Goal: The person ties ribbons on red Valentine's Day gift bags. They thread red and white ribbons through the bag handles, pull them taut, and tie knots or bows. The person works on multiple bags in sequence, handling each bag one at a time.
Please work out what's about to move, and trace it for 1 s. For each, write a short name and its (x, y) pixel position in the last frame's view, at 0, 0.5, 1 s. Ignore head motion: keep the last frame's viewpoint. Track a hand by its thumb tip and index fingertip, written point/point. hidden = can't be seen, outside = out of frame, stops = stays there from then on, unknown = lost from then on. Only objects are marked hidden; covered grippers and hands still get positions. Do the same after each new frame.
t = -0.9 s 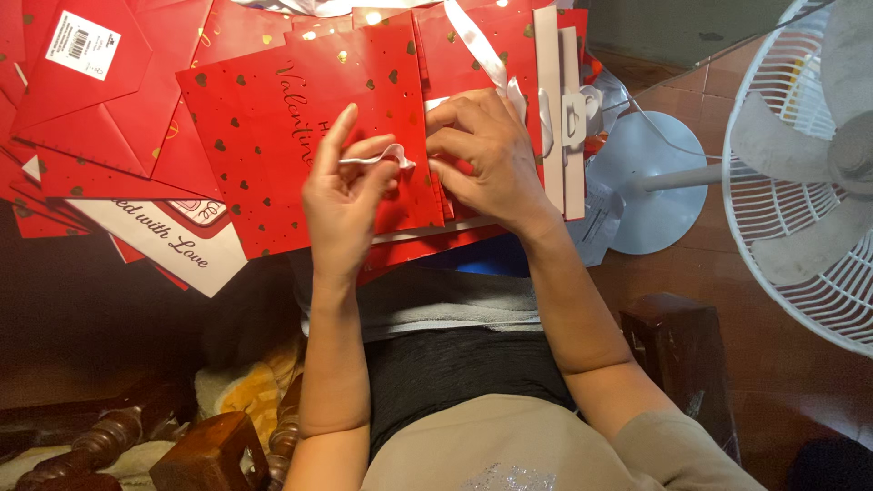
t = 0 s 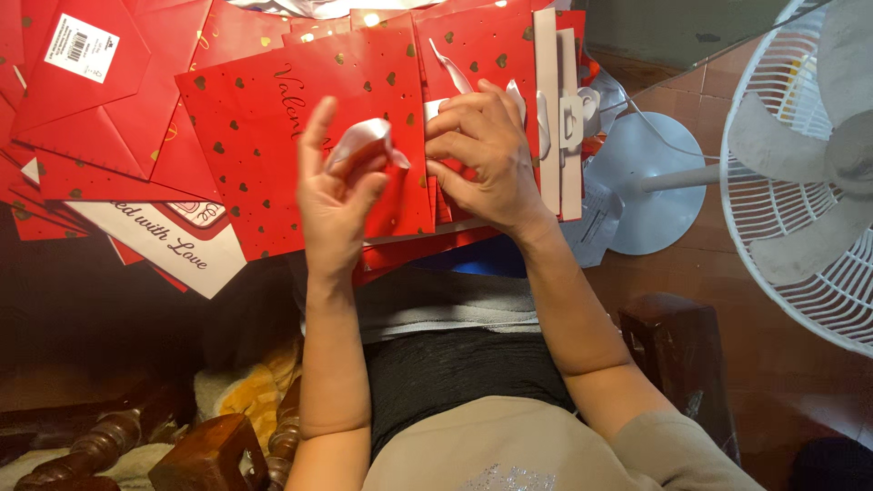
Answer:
white satin ribbon: (368, 139) (362, 150) (349, 146)
left hand: (381, 174)/(331, 107) (372, 148)/(372, 145) (353, 148)/(350, 135)

